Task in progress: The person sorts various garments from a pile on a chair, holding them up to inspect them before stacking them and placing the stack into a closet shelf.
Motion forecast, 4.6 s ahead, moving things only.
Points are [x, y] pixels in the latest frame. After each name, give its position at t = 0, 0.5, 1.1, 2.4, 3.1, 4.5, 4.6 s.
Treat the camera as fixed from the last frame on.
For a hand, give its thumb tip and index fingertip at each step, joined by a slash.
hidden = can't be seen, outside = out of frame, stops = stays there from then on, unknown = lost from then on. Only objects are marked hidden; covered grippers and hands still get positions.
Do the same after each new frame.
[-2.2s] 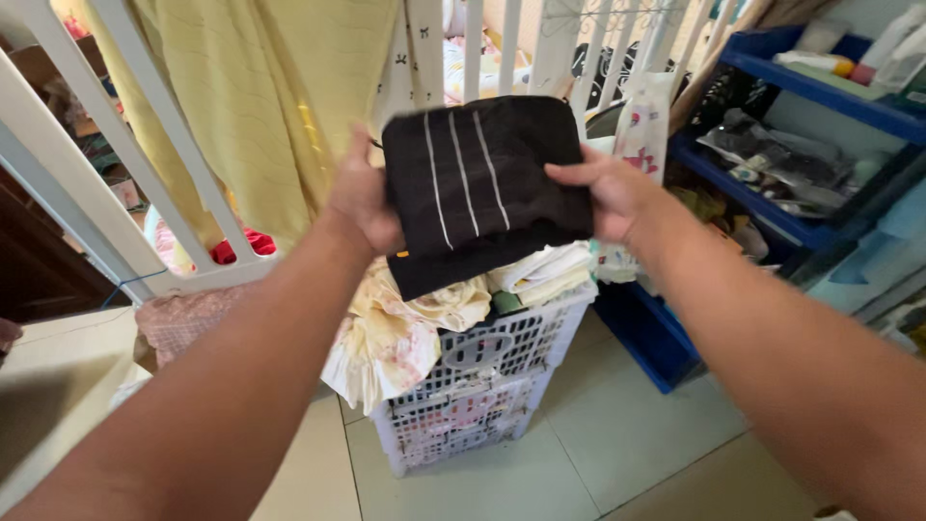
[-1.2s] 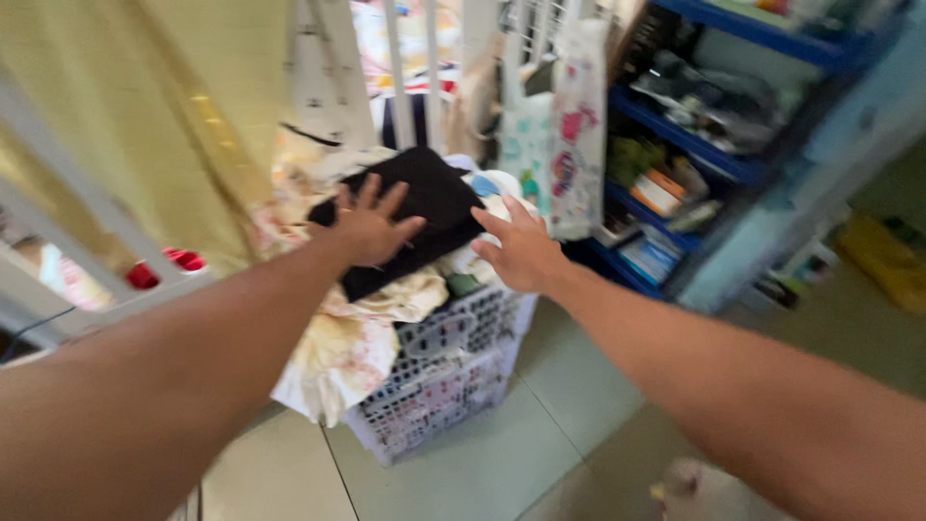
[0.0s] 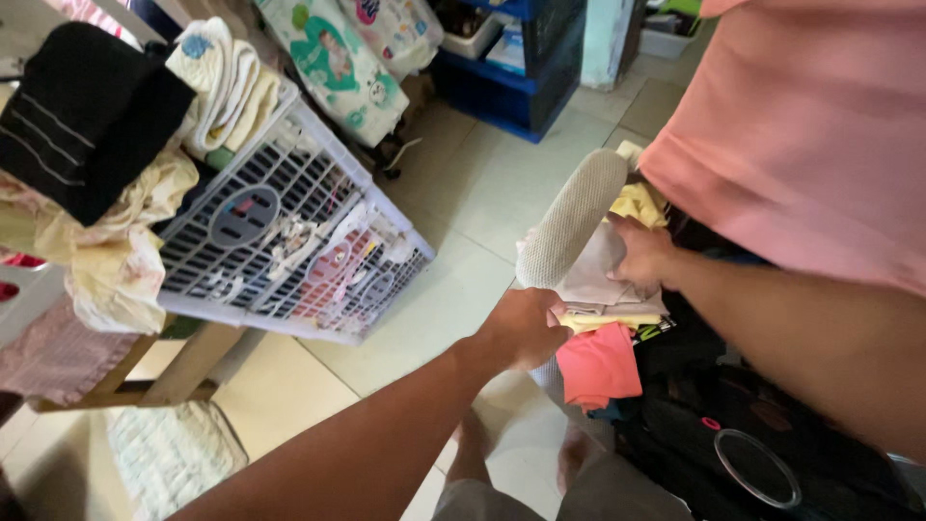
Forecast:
beige folded garment: [599, 275] [610, 287] [702, 269] [79, 72] [142, 92] [67, 105] [67, 105]
yellow shirt with black trim: [637, 205] [637, 205] [637, 205] [637, 205] [637, 205] [592, 281] [591, 281]
left hand: [563, 334]/[557, 317] [580, 331]/[571, 314] [604, 209]/[563, 203] outside [72, 142]/[5, 101] [570, 391]/[560, 371] [572, 381]/[563, 361]
right hand: [605, 272]/[610, 214] [623, 274]/[628, 261] [815, 267]/[753, 214] [13, 34]/outside [220, 81]/[209, 45] [657, 268]/[659, 250] [659, 257]/[664, 236]

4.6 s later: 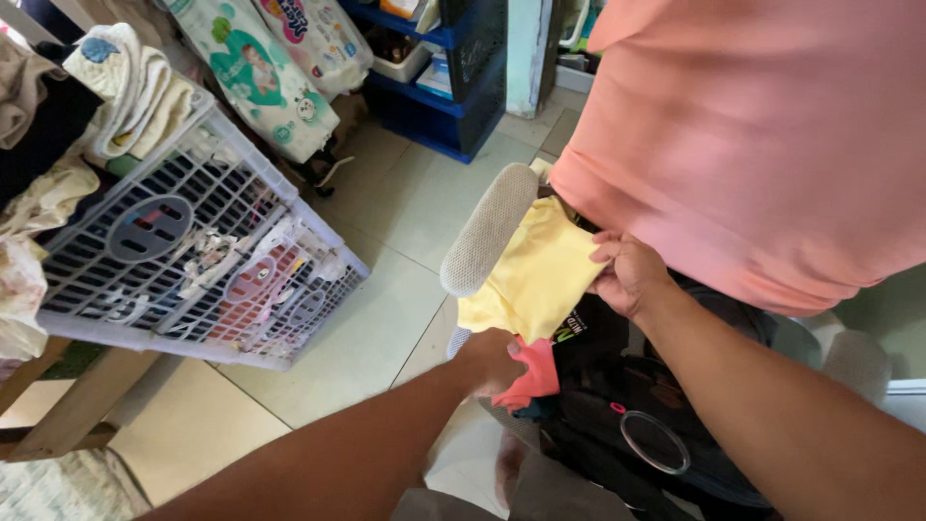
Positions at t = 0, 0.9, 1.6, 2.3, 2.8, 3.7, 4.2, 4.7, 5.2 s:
yellow shirt with black trim: [535, 275] [676, 112] [476, 89] outside outside [400, 43] [427, 101] [281, 80] [131, 71]
left hand: [522, 371]/[514, 354] [494, 172]/[582, 235] [349, 14]/outside [374, 106]/[453, 103] [373, 165]/[452, 204] [378, 92]/[461, 41] [313, 31]/outside [203, 7]/[330, 10] outside
right hand: [594, 254]/[597, 236] outside [892, 51]/[644, 59] outside outside outside outside [146, 65]/outside outside

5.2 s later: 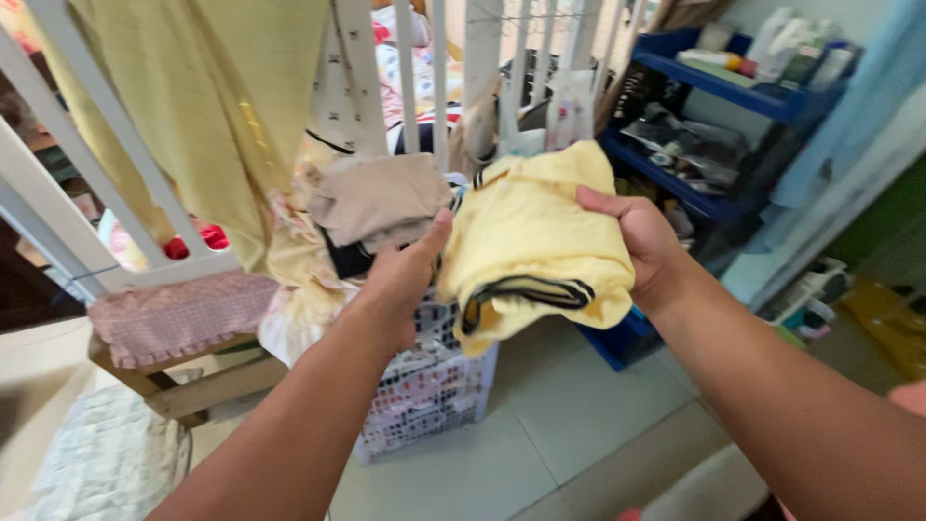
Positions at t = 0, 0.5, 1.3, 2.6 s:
yellow shirt with black trim: [535, 246] [413, 142] [385, 183] [383, 200]
left hand: [446, 219]/[431, 248] [342, 118]/[345, 107] [344, 177]/[328, 178] [363, 187]/[363, 176]
right hand: [578, 190]/[534, 199] [472, 113]/[447, 102] [409, 163]/[413, 151] [383, 173]/[394, 139]

